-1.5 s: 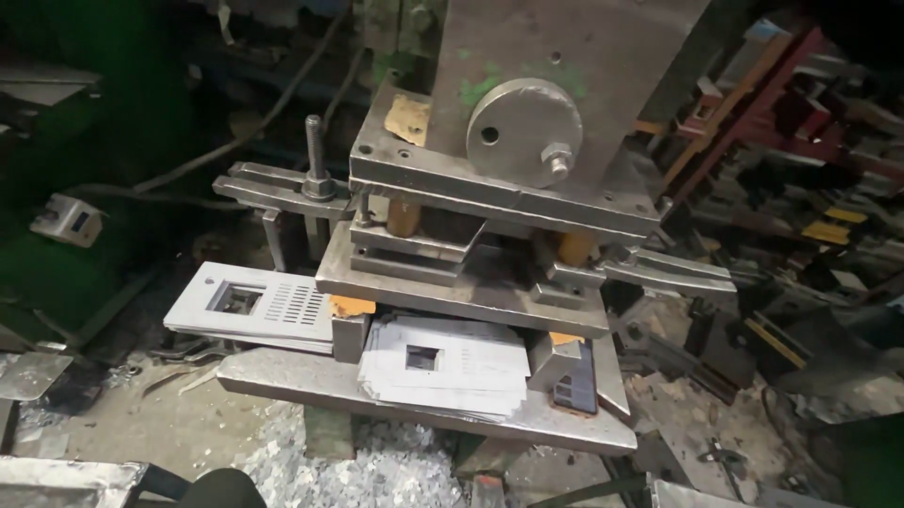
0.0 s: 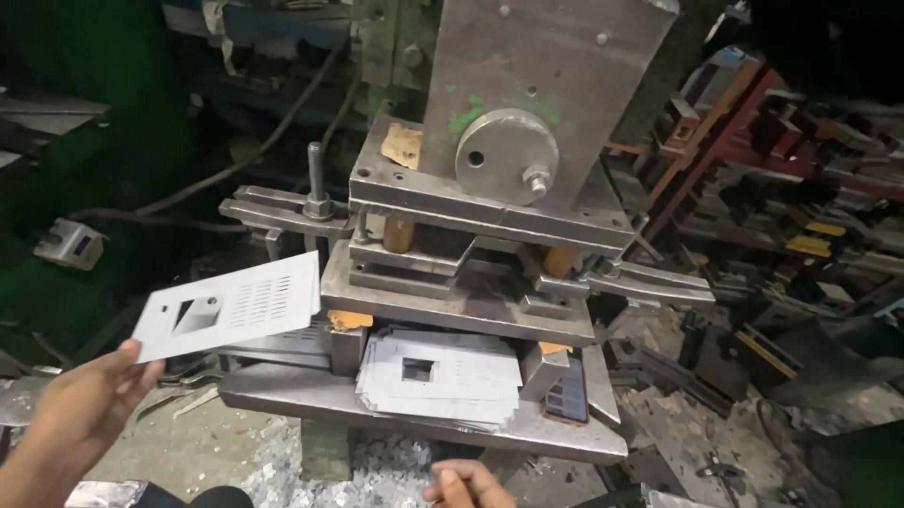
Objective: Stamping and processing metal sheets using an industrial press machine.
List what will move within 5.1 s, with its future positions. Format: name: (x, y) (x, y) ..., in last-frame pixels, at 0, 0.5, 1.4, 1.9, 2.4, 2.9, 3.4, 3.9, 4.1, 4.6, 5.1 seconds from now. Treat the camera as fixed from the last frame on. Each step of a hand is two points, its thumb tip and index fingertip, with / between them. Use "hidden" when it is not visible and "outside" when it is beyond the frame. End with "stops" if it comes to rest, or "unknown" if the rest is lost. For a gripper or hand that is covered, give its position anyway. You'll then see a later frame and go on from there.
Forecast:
white slotted metal sheet: (230, 306) (223, 334) (473, 305) hidden hidden hidden hidden (464, 371) (447, 379) (437, 376) (437, 376)
white slotted metal sheet: hidden hidden (226, 331) (226, 331) (231, 334) (225, 338) (235, 342) (183, 350) (227, 333) (463, 283) hidden
left hand: (123, 347)/(137, 356) (118, 373)/(134, 381) (386, 309)/(402, 316) (258, 317)/(274, 320) (144, 354)/(123, 371) (129, 376)/(137, 378) (142, 385)/(154, 391) (87, 413)/(99, 413) (121, 390)/(136, 392) (377, 295)/(397, 301) (241, 362)/(258, 362)

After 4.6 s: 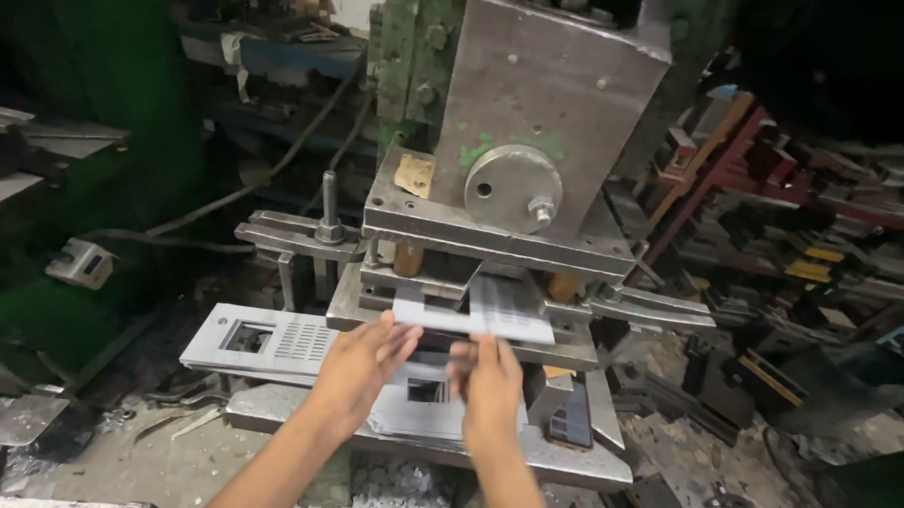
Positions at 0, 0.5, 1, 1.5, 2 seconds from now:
white slotted metal sheet: (470, 310) hidden hidden hidden (472, 333)
white slotted metal sheet: (268, 341) (268, 341) (264, 347) (237, 344) (191, 371)
left hand: (386, 320)/(405, 326) (251, 383)/(266, 383) (206, 348)/(184, 358) (156, 363)/(156, 368) (91, 433)/(103, 430)
right hand: (486, 337)/(470, 337) (487, 310)/(479, 301) (486, 309)/(478, 305) (488, 309)/(478, 302) (501, 362)/(490, 367)

